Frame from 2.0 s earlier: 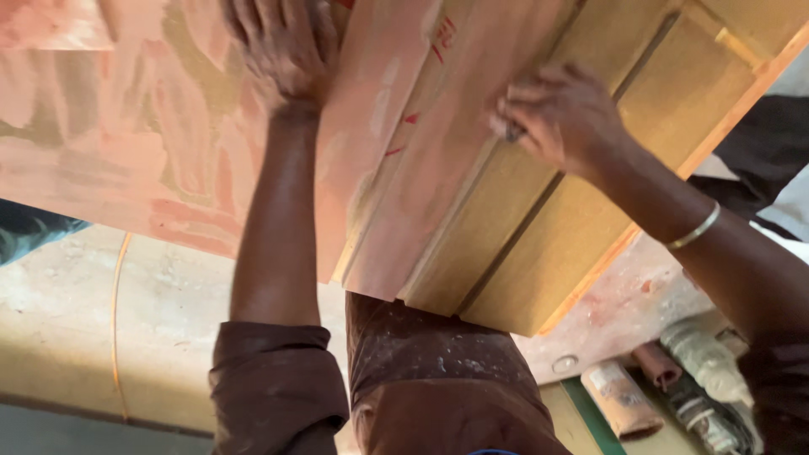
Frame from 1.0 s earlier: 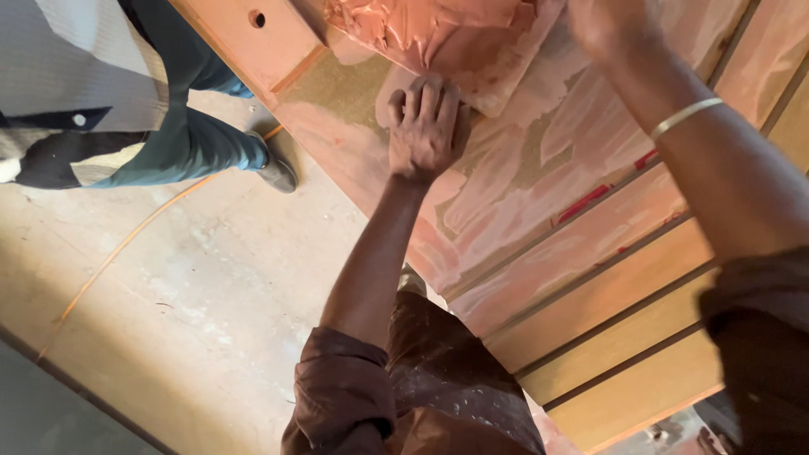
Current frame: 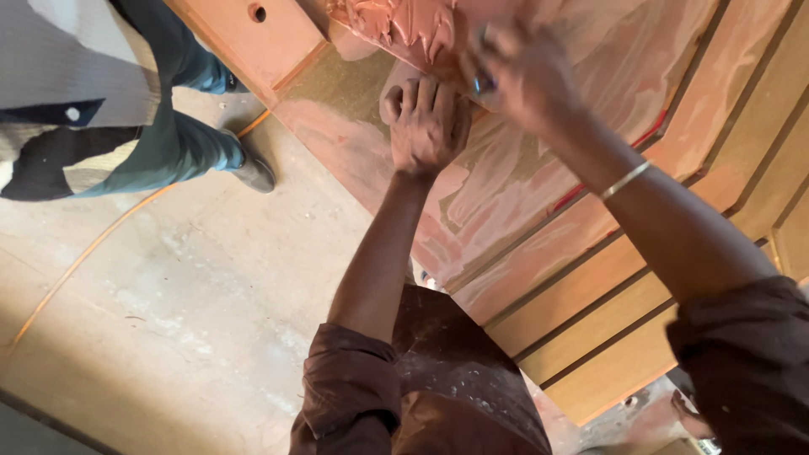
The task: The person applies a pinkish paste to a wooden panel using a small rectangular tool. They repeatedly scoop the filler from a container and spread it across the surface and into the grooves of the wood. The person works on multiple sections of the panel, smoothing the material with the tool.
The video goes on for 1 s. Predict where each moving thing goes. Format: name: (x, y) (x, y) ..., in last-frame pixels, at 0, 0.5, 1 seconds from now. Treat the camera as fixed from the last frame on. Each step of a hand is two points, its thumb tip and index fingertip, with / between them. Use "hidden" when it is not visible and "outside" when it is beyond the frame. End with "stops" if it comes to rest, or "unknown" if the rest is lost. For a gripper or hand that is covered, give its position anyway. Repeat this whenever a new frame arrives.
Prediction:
small rectangular putty scraper: (478, 61) (450, 54) (477, 82)
left hand: (461, 102)/(449, 95) (439, 110)/(421, 74) (441, 109)/(422, 77)
right hand: (491, 76)/(483, 40) (470, 70)/(457, 48) (496, 82)/(480, 56)

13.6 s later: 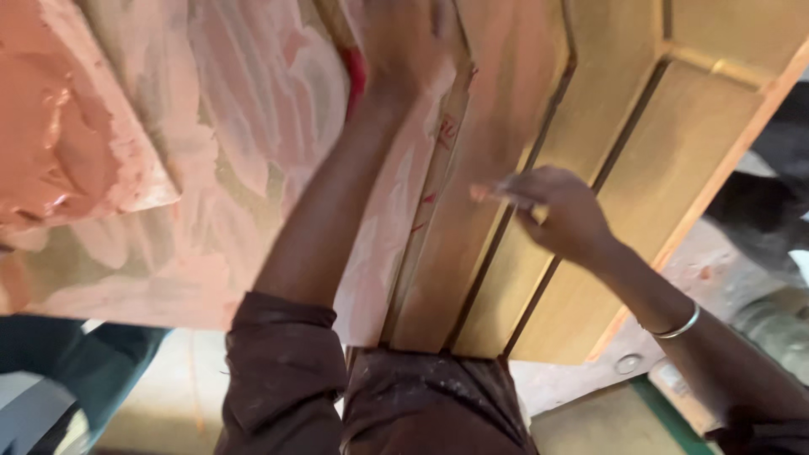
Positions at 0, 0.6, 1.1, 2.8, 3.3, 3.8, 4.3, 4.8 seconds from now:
small rectangular putty scraper: (501, 193) (516, 219) (543, 188) (457, 134) (468, 171) (474, 207) (496, 291) (414, 311)
right hand: (513, 208)/(494, 190) (517, 229)/(508, 213) (558, 185)/(527, 159) unknown

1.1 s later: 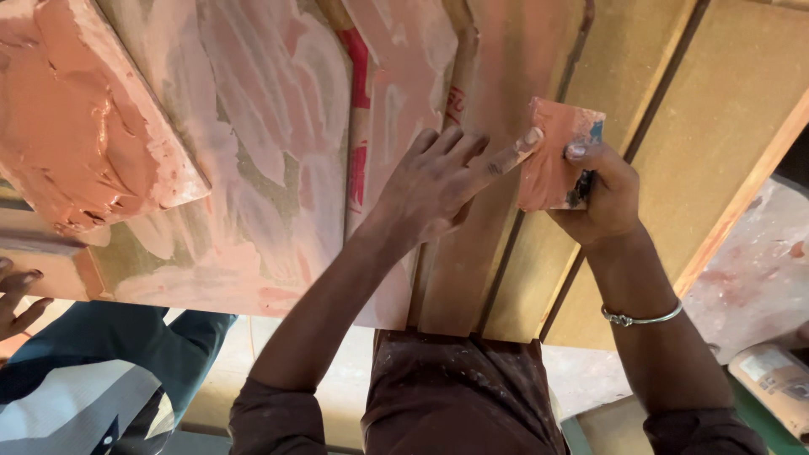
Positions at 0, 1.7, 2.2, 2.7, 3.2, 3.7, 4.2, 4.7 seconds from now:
small rectangular putty scraper: (561, 155) (462, 105) (478, 144) (489, 183) (515, 268) (423, 288) (93, 156) (65, 93)
left hand: (460, 193)/(525, 136) (411, 127)/(423, 118) (428, 155)/(449, 134) (442, 190)/(463, 164) (476, 246)/(495, 216) (400, 303)/(395, 276) (146, 245)/(108, 239) (116, 235)/(66, 230)

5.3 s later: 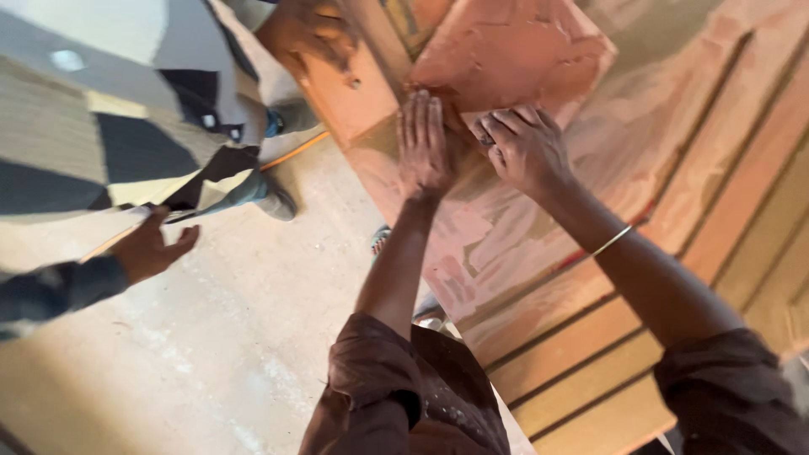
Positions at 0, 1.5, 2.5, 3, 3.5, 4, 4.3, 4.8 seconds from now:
small rectangular putty scraper: (485, 126) (487, 125) (518, 108) (498, 107) (492, 132) (491, 137) (492, 131) (486, 135)
right hand: (496, 145)/(489, 122) (500, 154)/(494, 127) (506, 135)/(508, 120) (499, 137)/(499, 122) (487, 144)/(494, 143) (501, 156)/(495, 134) (497, 151)/(495, 132) (499, 164)/(494, 137)

